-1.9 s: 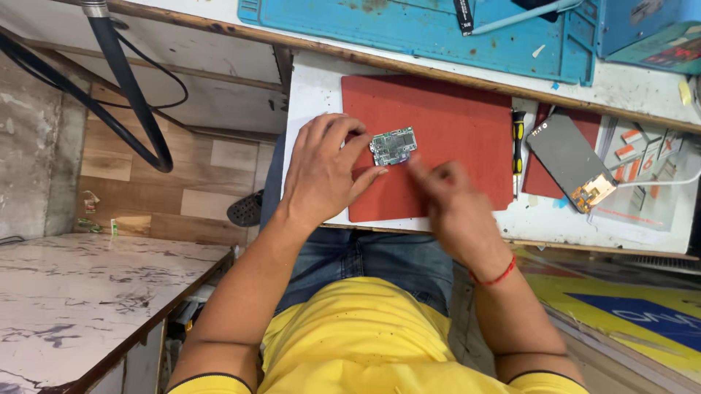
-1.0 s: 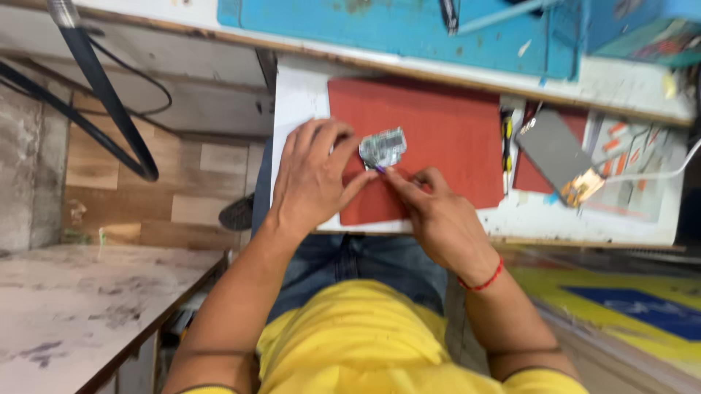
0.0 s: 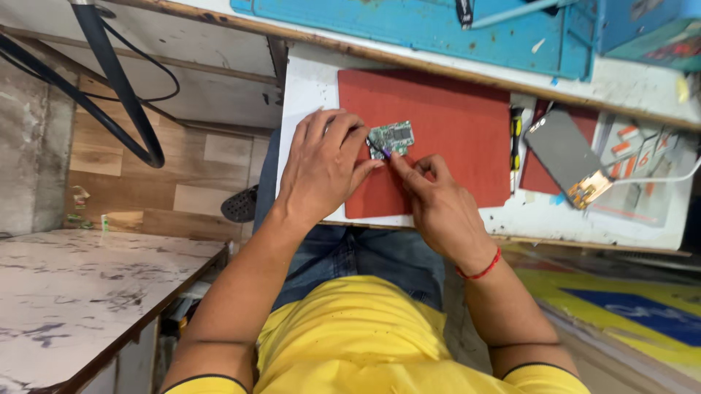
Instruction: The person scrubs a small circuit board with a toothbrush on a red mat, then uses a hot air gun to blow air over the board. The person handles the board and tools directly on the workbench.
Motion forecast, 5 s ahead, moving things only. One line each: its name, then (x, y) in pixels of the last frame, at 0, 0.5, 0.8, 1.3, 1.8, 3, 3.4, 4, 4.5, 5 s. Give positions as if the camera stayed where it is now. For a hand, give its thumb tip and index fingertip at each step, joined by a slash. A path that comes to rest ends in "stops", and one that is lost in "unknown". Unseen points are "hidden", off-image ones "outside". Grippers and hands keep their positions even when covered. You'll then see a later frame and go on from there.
purple toothbrush: (389, 155) (408, 156) (396, 153) (407, 139) (411, 145) (404, 155) (404, 142) (384, 162) (380, 165) (412, 147)
right hand: (415, 185)/(396, 153) (430, 187)/(412, 148) (426, 190)/(400, 152) (434, 182)/(415, 147) (434, 190)/(413, 147) (432, 196)/(407, 157) (426, 189)/(401, 151) (415, 194)/(394, 162) (412, 193)/(388, 162) (431, 190)/(414, 150)

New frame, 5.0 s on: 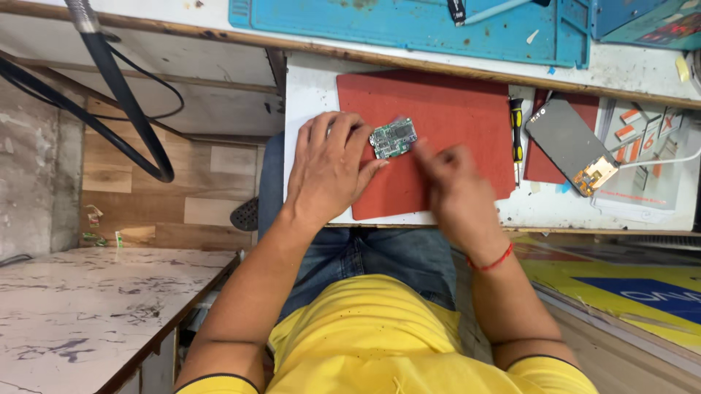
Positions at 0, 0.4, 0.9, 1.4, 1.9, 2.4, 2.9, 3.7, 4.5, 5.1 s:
purple toothbrush: (414, 141) (401, 152) (391, 154) (389, 154) (385, 152) (390, 156) (404, 147) (410, 133) (410, 135) (402, 153)
right hand: (436, 183)/(416, 144) (429, 185)/(405, 151) (423, 191)/(399, 156) (424, 191)/(398, 156) (420, 182)/(394, 153) (420, 187)/(396, 153) (431, 180)/(404, 144) (420, 166)/(412, 137) (428, 180)/(407, 145) (430, 190)/(408, 153)

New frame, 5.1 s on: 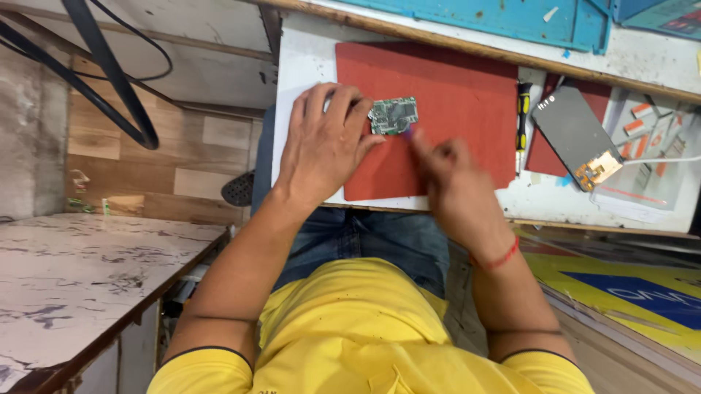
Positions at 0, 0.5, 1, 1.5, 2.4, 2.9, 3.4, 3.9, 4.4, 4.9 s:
purple toothbrush: (409, 134) (415, 134) (412, 112) (414, 104) (427, 108) stops
right hand: (435, 174)/(415, 134) (441, 177)/(418, 131) (429, 155)/(416, 120) (426, 141)/(418, 111) (440, 151)/(431, 120) (432, 144)/(429, 115) stops

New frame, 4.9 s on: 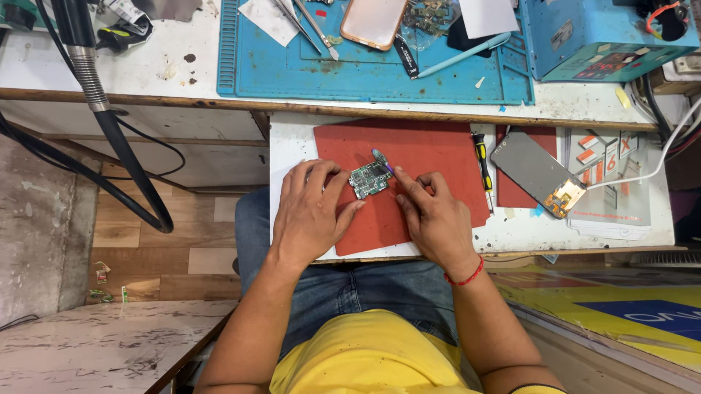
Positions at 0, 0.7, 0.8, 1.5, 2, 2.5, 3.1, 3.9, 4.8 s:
purple toothbrush: (390, 169) (389, 169) (390, 169) (364, 194) (365, 186) (374, 180) (367, 187) (378, 164) (368, 183)
right hand: (398, 198)/(395, 170) (398, 199)/(396, 169) (398, 199)/(395, 169) (393, 219)/(372, 190) (393, 213)/(370, 183) (386, 209)/(374, 181) (393, 211)/(373, 183) (400, 195)/(381, 169) (390, 207)/(372, 182)

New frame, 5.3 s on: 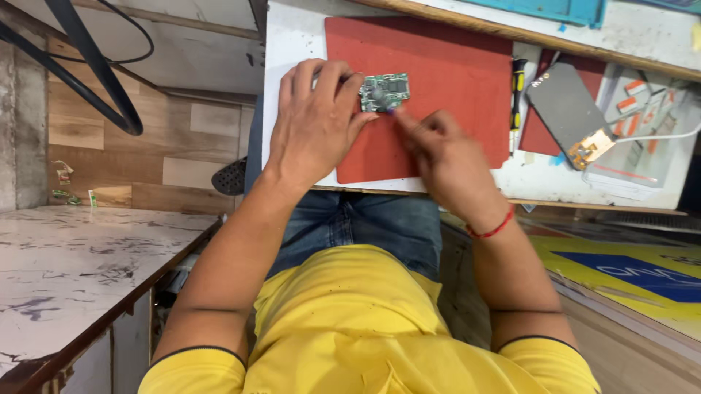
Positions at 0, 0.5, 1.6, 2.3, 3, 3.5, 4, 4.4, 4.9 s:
purple toothbrush: (391, 111) (382, 123) (398, 88) (383, 110) (381, 112) (389, 99) (403, 86) (390, 109) (383, 115)
right hand: (421, 148)/(397, 113) (408, 147)/(384, 113) (420, 134)/(402, 97) (411, 139)/(391, 104) (411, 142)/(388, 108) (414, 139)/(394, 102) (420, 131)/(409, 97) (415, 145)/(391, 105) (395, 146)/(388, 116)

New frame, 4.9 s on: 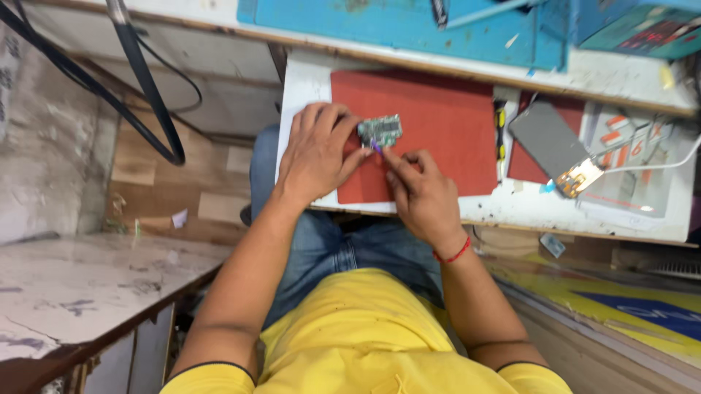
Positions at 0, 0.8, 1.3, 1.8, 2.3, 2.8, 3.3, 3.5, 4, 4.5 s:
purple toothbrush: (379, 149) (388, 155) (381, 145) (407, 126) (393, 142) (390, 143) (385, 139) (393, 138) (437, 114) (451, 110)
left hand: (372, 152)/(363, 115) (374, 152)/(365, 114) (375, 149)/(372, 106) (381, 145)/(368, 104) (377, 144)/(371, 109) (376, 149)/(369, 111) (377, 141)/(368, 104) (378, 146)/(369, 111) outside (223, 15)/outside
right hand: (390, 175)/(384, 149) (383, 170)/(382, 139) (391, 169)/(381, 133) (436, 165)/(412, 126) (428, 172)/(397, 141) (416, 172)/(393, 138) (414, 168)/(390, 135) (422, 168)/(394, 138) (447, 132)/(445, 115) (438, 132)/(472, 90)

